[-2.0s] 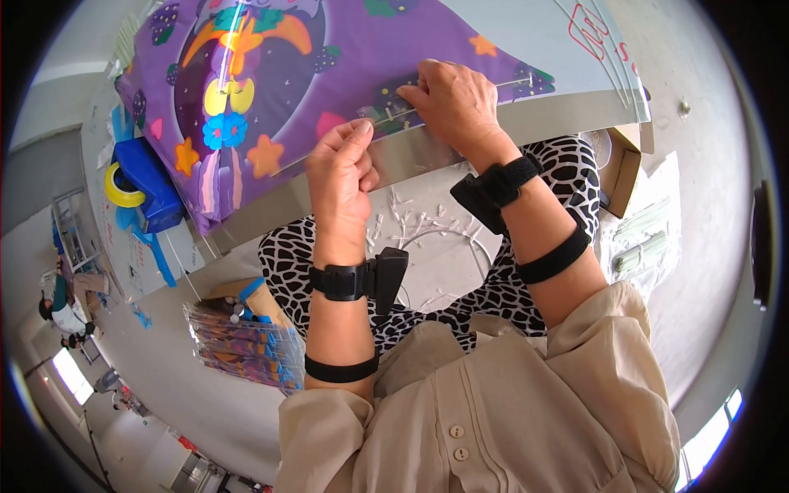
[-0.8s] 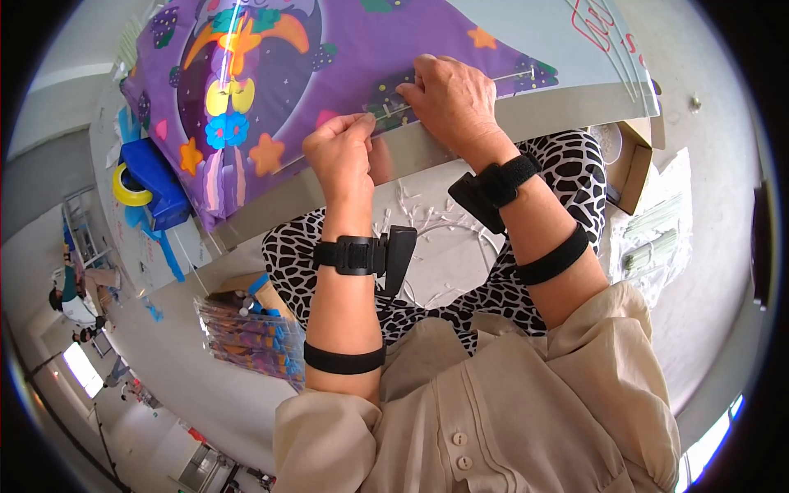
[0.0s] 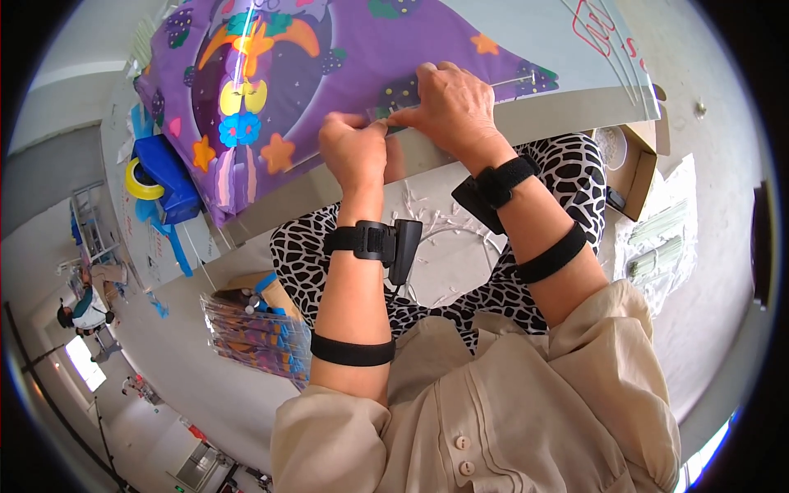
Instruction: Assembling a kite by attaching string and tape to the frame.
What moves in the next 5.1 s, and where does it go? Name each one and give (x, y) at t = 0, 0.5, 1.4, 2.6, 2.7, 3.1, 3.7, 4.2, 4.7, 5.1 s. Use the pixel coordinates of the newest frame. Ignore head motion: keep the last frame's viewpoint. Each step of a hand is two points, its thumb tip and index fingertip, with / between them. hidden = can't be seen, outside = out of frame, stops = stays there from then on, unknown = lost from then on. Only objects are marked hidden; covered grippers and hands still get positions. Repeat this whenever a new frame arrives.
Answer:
purple printed kite sheet: (318, 86) (313, 73) (234, 51) hidden hidden hidden hidden hidden hidden hidden
purple printed kite sheet: hidden hidden (383, 69) (307, 72) stops
thin white kite rod: (399, 112) (413, 109) (150, 64) hidden hidden hidden hidden hidden hidden hidden
thin white kite rod: hidden hidden hidden hidden hidden hidden hidden (410, 94) (421, 106) (426, 105)
left hand: (375, 121)/(361, 117) (403, 156)/(372, 111) (201, 124)/(199, 140) (352, 178)/(349, 169) (376, 164)/(370, 160) (338, 134)/(331, 117) (333, 118)/(334, 115) (373, 112)/(371, 111) (392, 116)/(391, 115) (396, 117)/(396, 112)
right hand: (401, 118)/(427, 89) (515, 65)/(526, 59) (549, 86)/(558, 79) (601, 50)/(601, 46) (610, 48)/(607, 42) (529, 90)/(532, 88) (451, 79)/(451, 78) (466, 87)/(454, 79) (465, 99)/(454, 89) (462, 100)/(450, 90)

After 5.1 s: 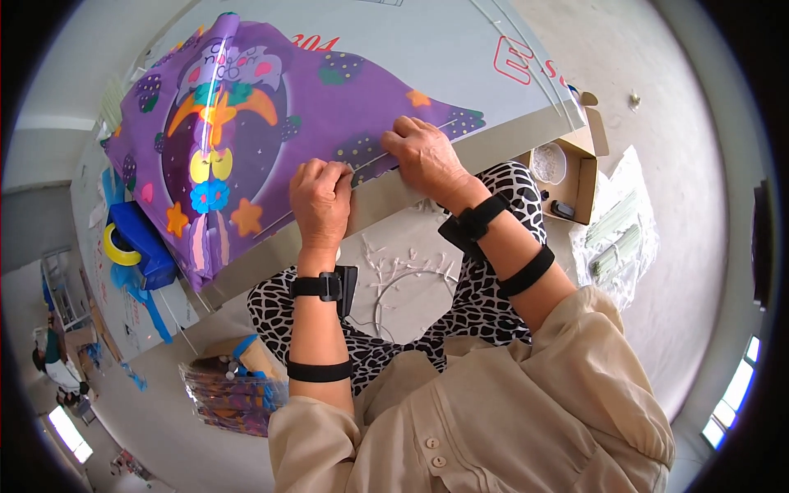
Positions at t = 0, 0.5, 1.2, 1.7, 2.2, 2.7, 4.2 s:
thin white kite rod: (369, 161) (371, 161) (370, 162) (367, 164) (370, 162) (354, 169) (346, 174)
thin white kite rod: hidden hidden hidden hidden (193, 294) (193, 294) (198, 340)
left hand: (344, 176)/(344, 172) (350, 173)/(345, 164) (354, 174)/(349, 163) (343, 178)/(341, 167) (347, 176)/(341, 163) (170, 284)/(171, 286) (149, 300)/(153, 308)
right hand: (400, 152)/(388, 144) (401, 148)/(391, 141) (404, 147)/(394, 142) (405, 148)/(396, 143) (409, 143)/(401, 141) (390, 147)/(387, 143) (269, 384)/(275, 385)

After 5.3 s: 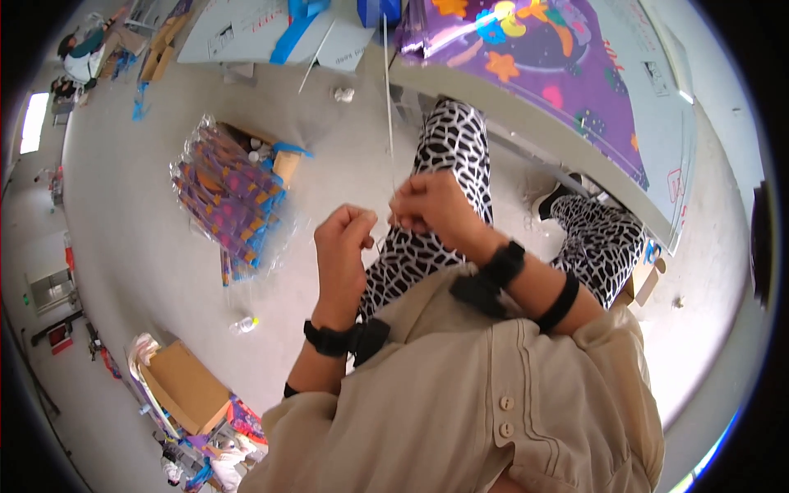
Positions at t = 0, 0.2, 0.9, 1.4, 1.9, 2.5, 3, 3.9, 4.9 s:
thin white kite rod: (388, 105) (426, 61) hidden hidden hidden hidden hidden hidden hidden
left hand: (371, 215)/(372, 223) (357, 223)/(358, 229) (369, 245)/(367, 248) (364, 257)/(361, 260) (330, 236)/(326, 238) (459, 99)/(463, 98) (463, 74)/(463, 73) (470, 70)/(466, 72) (475, 79)/(470, 79)
right hand: (398, 204)/(400, 211) (425, 150)/(427, 158) (384, 6)/(388, 11) (382, 15)/(386, 18) outside/(529, 1) (651, 212)/(652, 213) (641, 189)/(640, 193) (633, 182)/(634, 189) (635, 183)/(636, 191)

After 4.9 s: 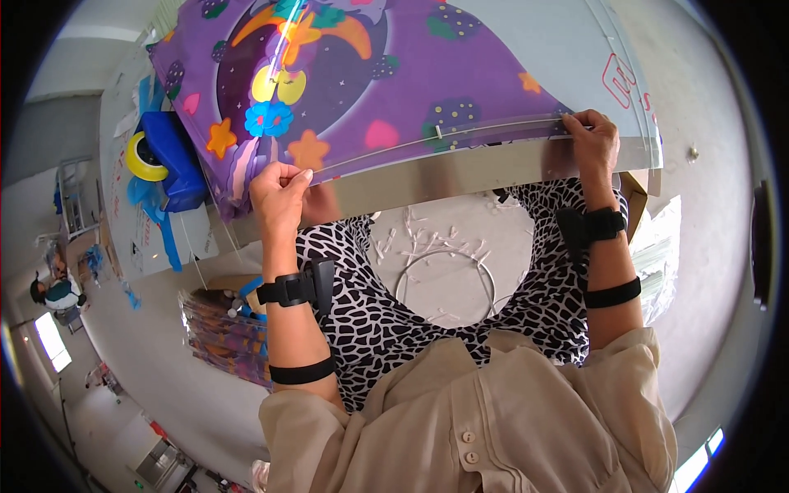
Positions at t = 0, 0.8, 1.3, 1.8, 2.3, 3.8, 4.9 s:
left hand: (306, 171)/(302, 175) (303, 172)/(298, 175) (307, 170)/(304, 172) (312, 168)/(304, 171) (304, 171)/(297, 176) (233, 209)/(230, 201) (190, 197)/(189, 210)
right hand: (566, 116)/(573, 122) (563, 117)/(568, 122) (567, 115)/(573, 123) (570, 117)/(581, 124) (565, 117)/(573, 125) (517, 145)/(556, 102) (463, 175)/(468, 174)

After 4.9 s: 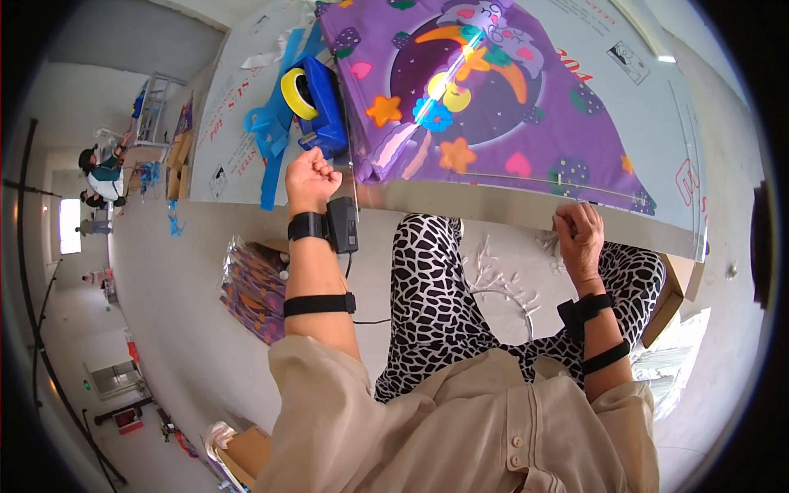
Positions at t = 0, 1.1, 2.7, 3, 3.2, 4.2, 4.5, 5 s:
small piece of clear tape: hidden (309, 139) (544, 153) (545, 153) (545, 153) (528, 148) (542, 171) (544, 174)
left hand: (317, 149)/(313, 159) (296, 139)/(289, 139) (553, 173)/(546, 163) (553, 172)/(546, 164) (553, 172)/(547, 166) (532, 168)/(530, 161) (537, 176)/(539, 178) (540, 176)/(543, 178)
right hand: (560, 220)/(565, 220) (562, 219)/(567, 220) (592, 193)/(592, 194) (583, 188)/(585, 188) (572, 189)/(579, 188) (564, 169)/(580, 173) (563, 167)/(579, 177) (568, 164)/(583, 184)

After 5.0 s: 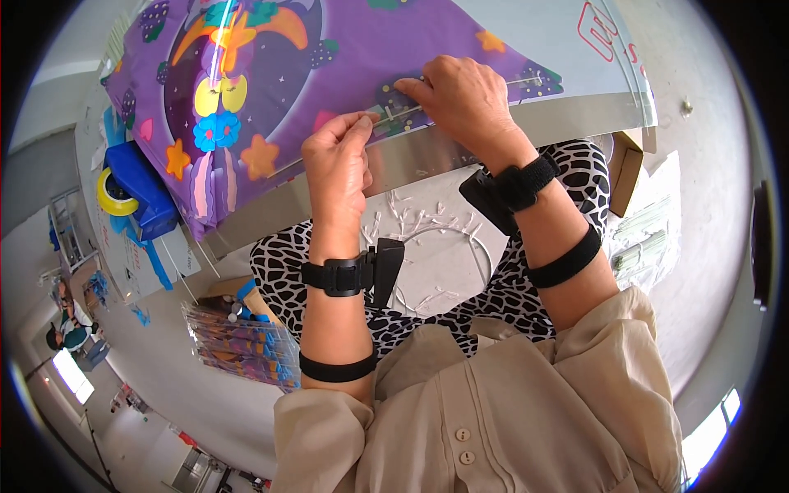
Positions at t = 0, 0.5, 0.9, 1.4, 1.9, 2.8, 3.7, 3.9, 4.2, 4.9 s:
purple printed kite sheet: (302, 86) (302, 86) (302, 86) (302, 86) (302, 86) (307, 54) hidden hidden hidden hidden
thin white kite rod: (398, 115) (390, 114) (391, 116) (390, 117) (399, 116) (404, 80) hidden hidden hidden hidden
thin white kite rod: hidden hidden hidden hidden hidden hidden hidden hidden (471, 47) (367, 122)
left hand: (368, 120)/(375, 119) (370, 118)/(375, 117) (370, 129)/(373, 115) (339, 126)/(329, 104) (416, 149)/(360, 103) (281, 161)/(268, 144) (175, 132)/(165, 128) (324, 135)/(321, 130) (401, 163)/(400, 155) (259, 184)/(256, 180)
right hand: (401, 83)/(439, 94) (397, 122)/(433, 103) (390, 125)/(434, 103) (395, 125)/(428, 104) (402, 122)/(438, 104) (554, 16)/(550, 23) (606, 54)/(615, 62) (563, 51)/(559, 54) (421, 126)/(421, 128) (409, 109)/(401, 103)

